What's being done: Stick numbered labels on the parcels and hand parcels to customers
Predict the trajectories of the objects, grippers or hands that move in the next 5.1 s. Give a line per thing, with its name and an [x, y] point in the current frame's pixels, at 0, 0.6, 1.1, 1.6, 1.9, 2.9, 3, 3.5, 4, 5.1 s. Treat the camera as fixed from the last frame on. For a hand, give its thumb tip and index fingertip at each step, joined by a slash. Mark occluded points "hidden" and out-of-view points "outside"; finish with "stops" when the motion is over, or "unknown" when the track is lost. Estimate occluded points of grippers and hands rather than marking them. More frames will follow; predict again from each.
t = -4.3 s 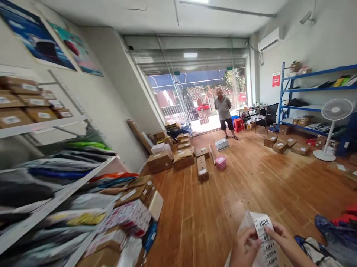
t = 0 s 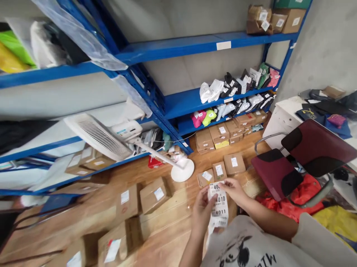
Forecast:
strip of numbered labels: [219, 206] [222, 178] [216, 193] [225, 192] [225, 197] [226, 190] [225, 191] [224, 192] [225, 198] [211, 201]
white label 4009: [216, 187] [221, 168] [217, 187] [234, 169] [233, 170] hidden hidden hidden [235, 173] [235, 173]
white label 4010: [220, 200] [222, 178] [216, 191] [227, 190] [227, 194] [226, 187] [225, 186] [223, 187] [223, 192] hidden
white label 4011: [220, 212] [217, 201] [215, 196] [225, 193] [225, 197] [226, 191] [225, 190] [224, 191] [225, 196] [212, 197]
white label 4004: hidden hidden hidden hidden [223, 200] [224, 194] [224, 193] [224, 195] [226, 201] [211, 201]
left hand: [216, 194]/[211, 186] [221, 171]/[217, 180] [217, 188]/[216, 194] [227, 189]/[226, 192] [228, 193]/[227, 196] [225, 186]/[227, 191] [223, 185]/[226, 188] [222, 186]/[223, 190] [224, 193]/[224, 194] [211, 196]/[212, 202]
right hand: [217, 184]/[221, 188] [222, 171]/[224, 173] [217, 183]/[219, 185] [235, 169]/[236, 169] [233, 168]/[234, 169] unknown

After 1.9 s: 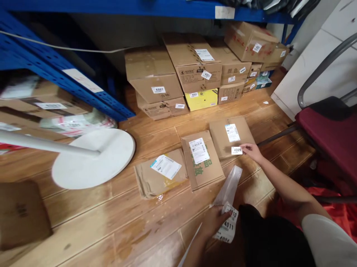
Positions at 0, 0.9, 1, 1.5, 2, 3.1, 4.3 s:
strip of numbered labels: [228, 224] [226, 204] [224, 204] [220, 207] [222, 218] [184, 256] [186, 230]
white label 4009: [237, 151] hidden hidden hidden [241, 158] stops
white label 4010: [231, 214] [226, 194] [222, 191] [216, 194] [216, 203] hidden hidden
white label 4011: [228, 225] [227, 206] [224, 203] [220, 204] [222, 211] [185, 238] [173, 205]
white label 4004: [224, 239] [224, 217] [224, 214] [222, 215] [224, 223] [182, 261] [179, 218]
left hand: [234, 212]/[231, 218] [225, 193]/[228, 202] [220, 191]/[226, 196] [215, 194]/[216, 201] [217, 203]/[219, 206] [181, 248]/[187, 258] [180, 226]/[183, 232]

